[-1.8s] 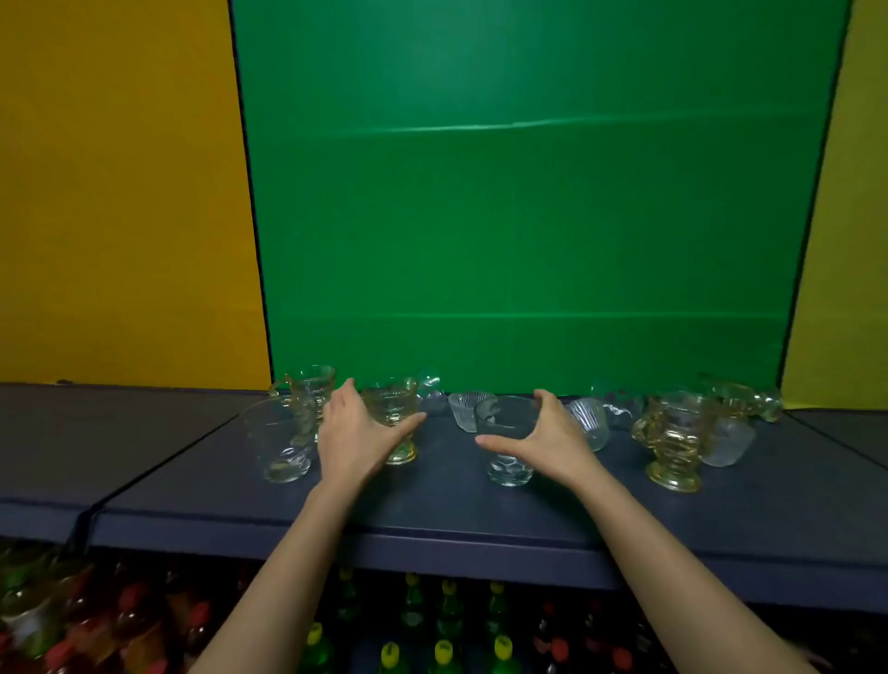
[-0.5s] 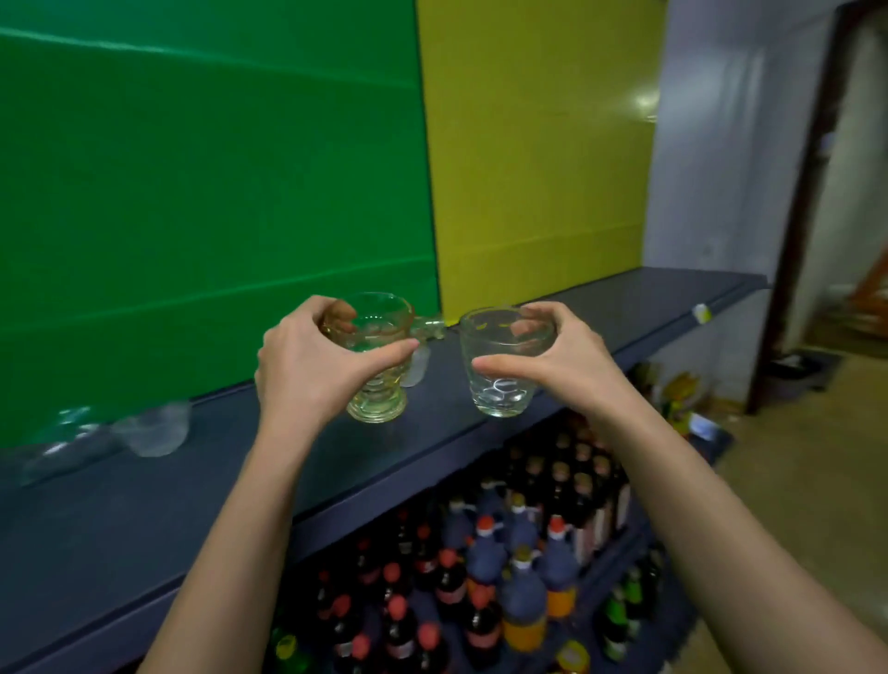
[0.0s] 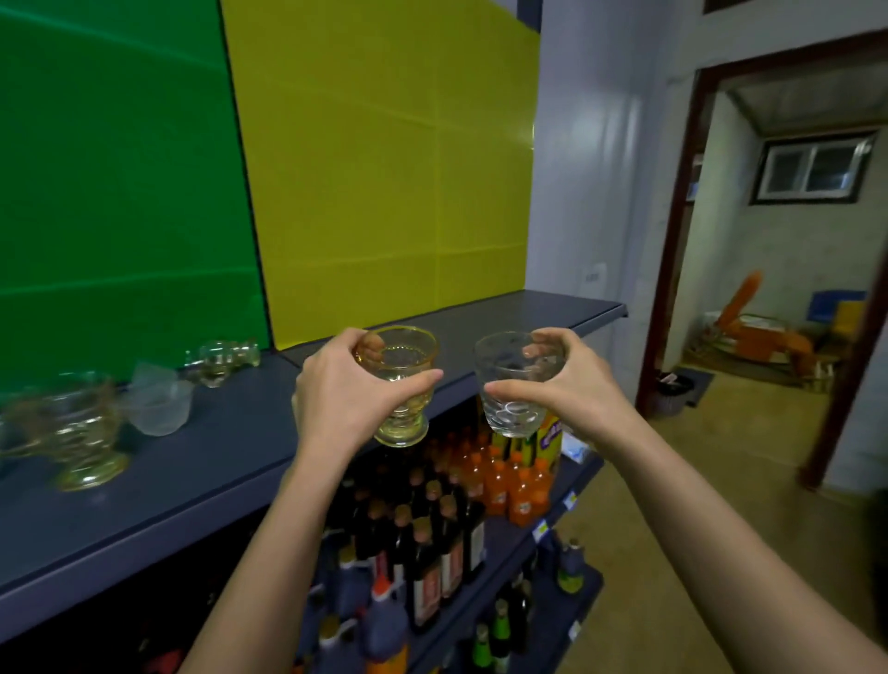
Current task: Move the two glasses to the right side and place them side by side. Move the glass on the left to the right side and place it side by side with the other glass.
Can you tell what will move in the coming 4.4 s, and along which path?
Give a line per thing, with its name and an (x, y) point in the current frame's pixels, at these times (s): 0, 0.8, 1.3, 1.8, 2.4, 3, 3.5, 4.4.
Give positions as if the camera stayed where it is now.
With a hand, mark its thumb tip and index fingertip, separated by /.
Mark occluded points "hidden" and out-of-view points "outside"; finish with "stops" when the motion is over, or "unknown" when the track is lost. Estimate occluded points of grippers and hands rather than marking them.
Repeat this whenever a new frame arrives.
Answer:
amber footed glass mug: (398, 385) (479, 312) (475, 318) (470, 320) (464, 312) stops
clear dimpled glass tumbler: (516, 384) (536, 305) (510, 307) (498, 313) stops
left hand: (443, 366)/(388, 346) (505, 297)/(465, 293) (496, 300)/(457, 303) (490, 304)/(449, 305) (469, 329)/(442, 339) (277, 515)/(214, 532) outside unknown
right hand: (484, 384)/(525, 331) (528, 299)/(538, 274) (509, 300)/(509, 282) (503, 309)/(496, 291) (497, 298)/(482, 287) (311, 441)/(275, 423) outside unknown

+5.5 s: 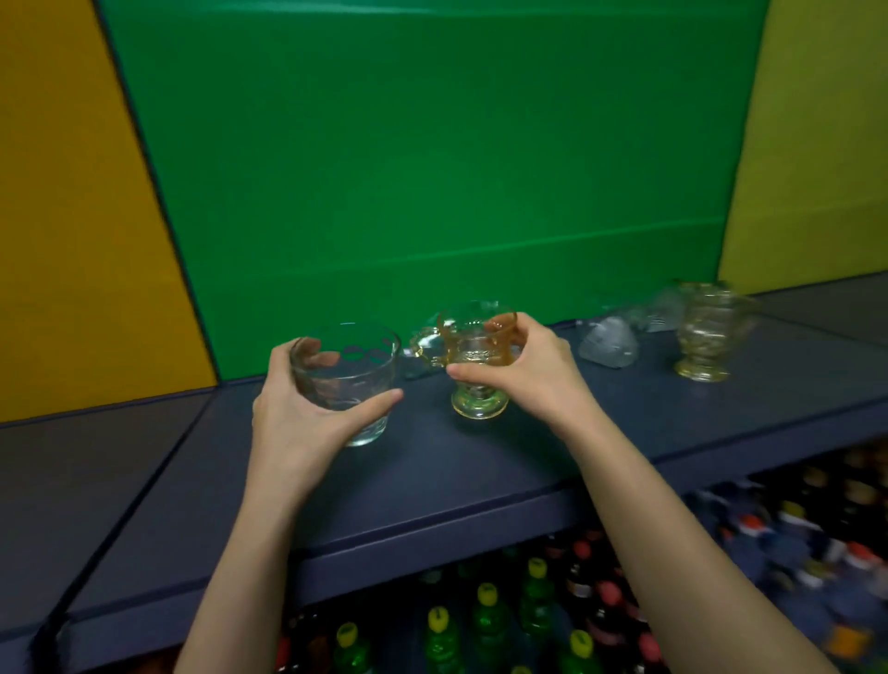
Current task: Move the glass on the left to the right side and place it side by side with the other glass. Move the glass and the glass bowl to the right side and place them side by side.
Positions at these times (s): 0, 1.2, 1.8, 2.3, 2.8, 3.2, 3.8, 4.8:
clear dimpled glass tumbler: (348, 382) outside outside outside outside outside outside hidden
amber footed glass mug: (477, 360) outside outside outside outside stops
left hand: (402, 401)/(331, 342) outside outside outside outside outside outside outside
right hand: (442, 371)/(479, 332) outside outside outside outside outside outside outside

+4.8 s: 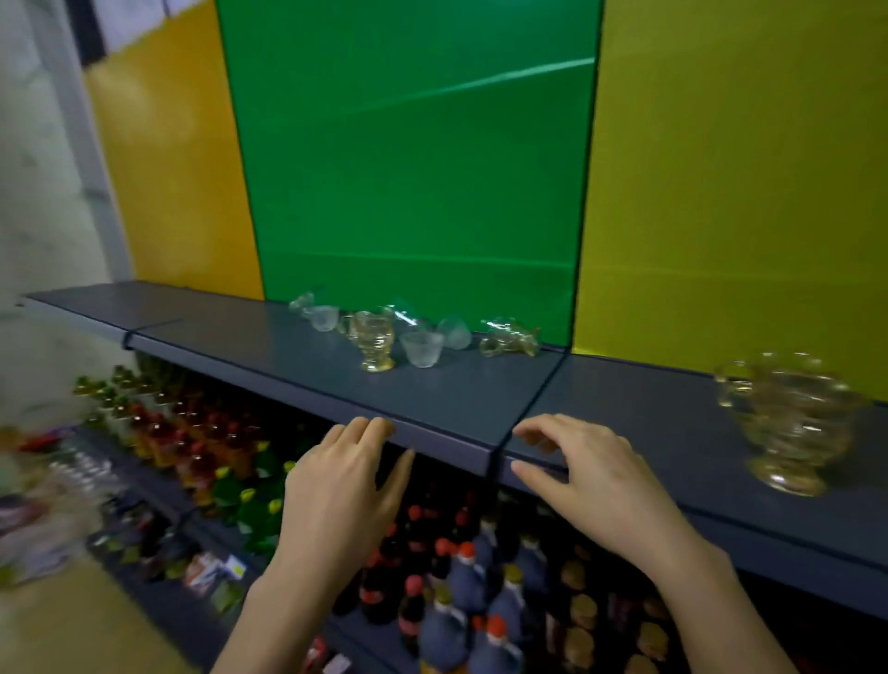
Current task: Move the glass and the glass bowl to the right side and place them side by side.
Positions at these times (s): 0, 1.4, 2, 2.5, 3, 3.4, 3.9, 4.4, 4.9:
amber footed glass mug: (375, 341) (354, 332) (314, 324) (303, 337) (348, 389) (580, 526) (811, 483) (807, 463) (791, 445)
small ribbed glass bowl: hidden (336, 321) (358, 327) (323, 333) (330, 359) (474, 454) (625, 447) (670, 426) (758, 451)
left hand: (412, 450)/(393, 443) (320, 324)/(321, 319) (365, 320)/(360, 327) (326, 346)/(339, 318) (318, 389)/(355, 341) (469, 517)/(505, 427) (646, 511)/(651, 417) (695, 499)/(682, 403) (775, 529)/(731, 422)
right hand: (508, 457)/(506, 426) (339, 326)/(387, 302) (302, 325)/(345, 297) (293, 338)/(332, 312) (333, 383)/(387, 357) (523, 494)/(658, 455) (740, 451)/(886, 414) (754, 442)/(846, 396) (751, 429)/(838, 378)

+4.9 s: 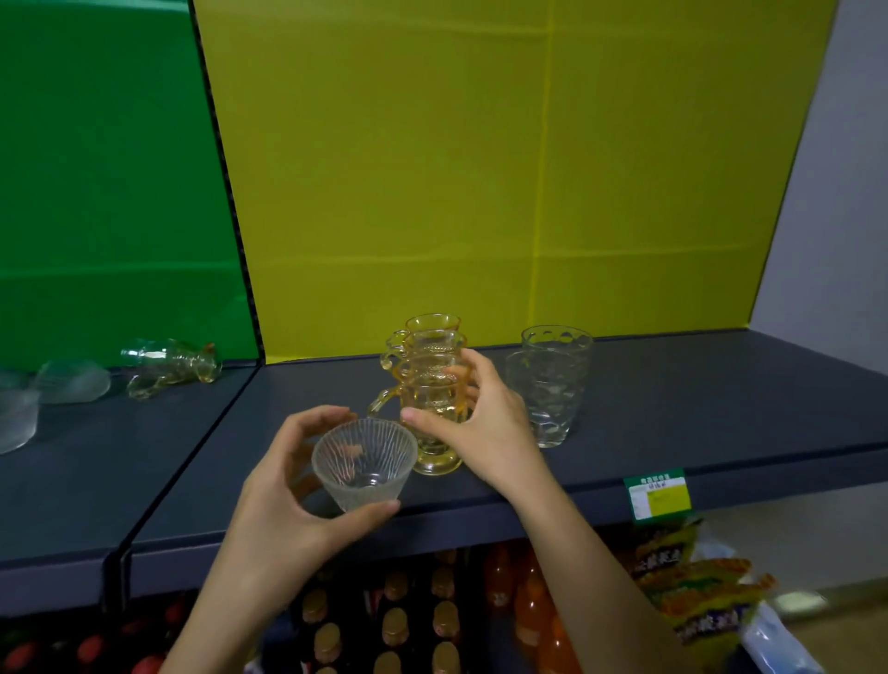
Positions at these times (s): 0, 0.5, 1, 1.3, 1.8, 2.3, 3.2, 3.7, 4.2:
small ribbed glass bowl: (365, 463) (621, 437) (702, 399) stops
small ribbed glass bowl: (13, 420) (13, 420) (13, 420) (13, 420) (13, 420) (13, 420) (13, 420) (3, 421) outside
left hand: (404, 529)/(367, 422) (682, 483)/(609, 391) (741, 421)/(685, 363) (744, 414)/(676, 357) (553, 469)/(516, 462) outside outside outside outside
right hand: (398, 414)/(456, 343) (699, 444)/(671, 411) (818, 442)/(790, 417) (812, 432)/(783, 407) (609, 469)/(579, 437) outside outside outside/(6, 379) outside

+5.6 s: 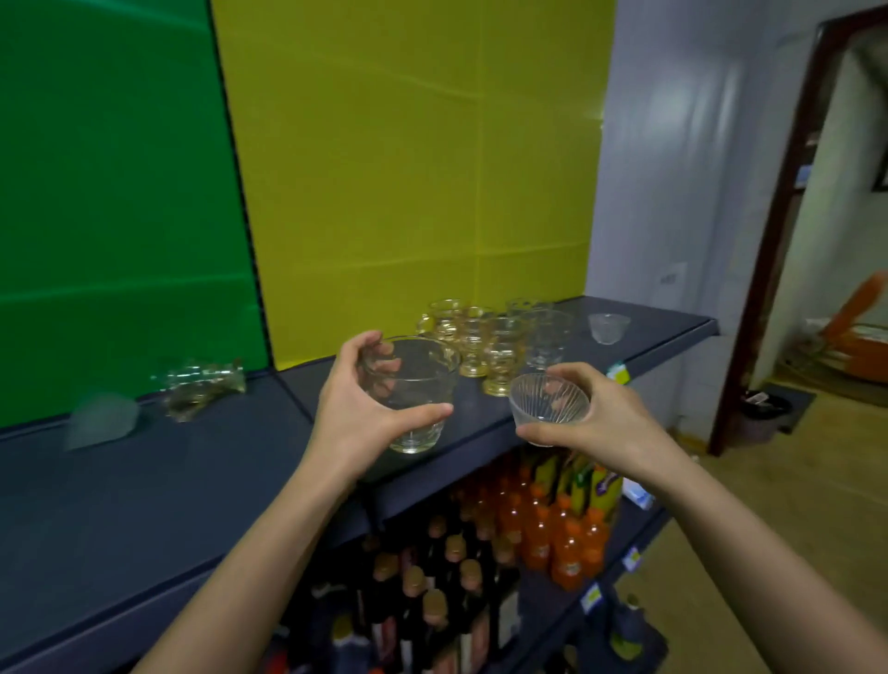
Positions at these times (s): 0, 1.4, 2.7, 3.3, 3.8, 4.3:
small ribbed glass bowl: (548, 406) (658, 303) (635, 305) stops
clear dimpled glass tumbler: (412, 393) (590, 335) (575, 325) stops
left hand: (458, 414)/(393, 334) (627, 341)/(579, 299) (610, 318)/(564, 296) (591, 364)/(557, 379) (490, 506)/(429, 550) (249, 523)/(177, 538)
right hand: (515, 428)/(538, 365) (649, 312)/(645, 284) (627, 299)/(606, 273) (598, 336)/(580, 326) (452, 436)/(421, 425) (250, 433)/(228, 416)

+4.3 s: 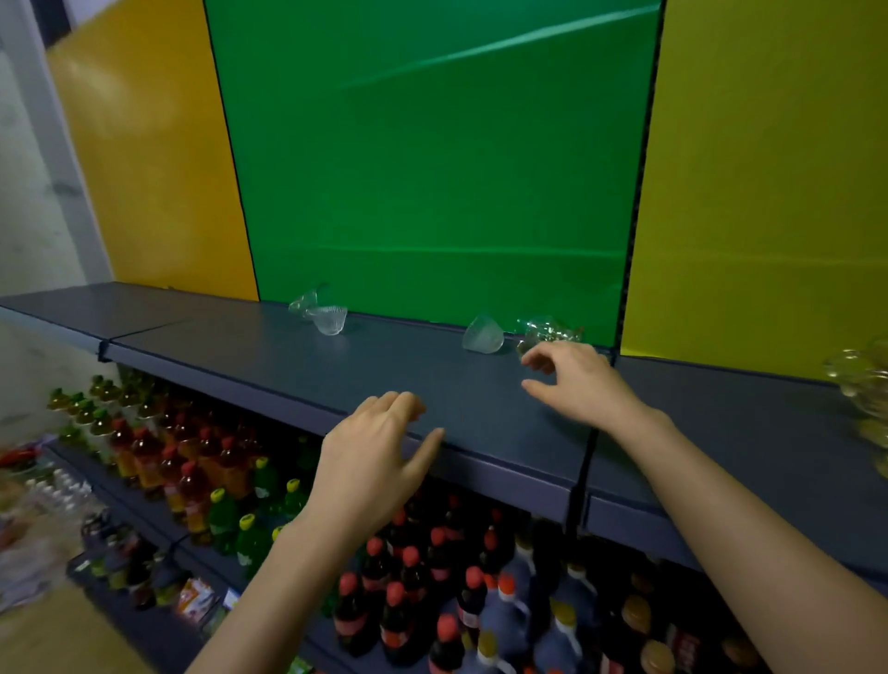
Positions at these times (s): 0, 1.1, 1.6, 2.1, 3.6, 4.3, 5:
amber footed glass mug: (548, 335) (546, 325) (555, 334) (637, 387) hidden hidden outside
small ribbed glass bowl: (483, 335) (478, 329) (477, 330) (521, 315) outside outside hidden
left hand: (449, 424)/(425, 408) (477, 333)/(469, 316) (486, 338)/(487, 315) (528, 350)/(547, 291) unknown
right hand: (521, 380)/(518, 361) (512, 331)/(552, 304) (521, 327)/(564, 311) (585, 376)/(645, 357) unknown

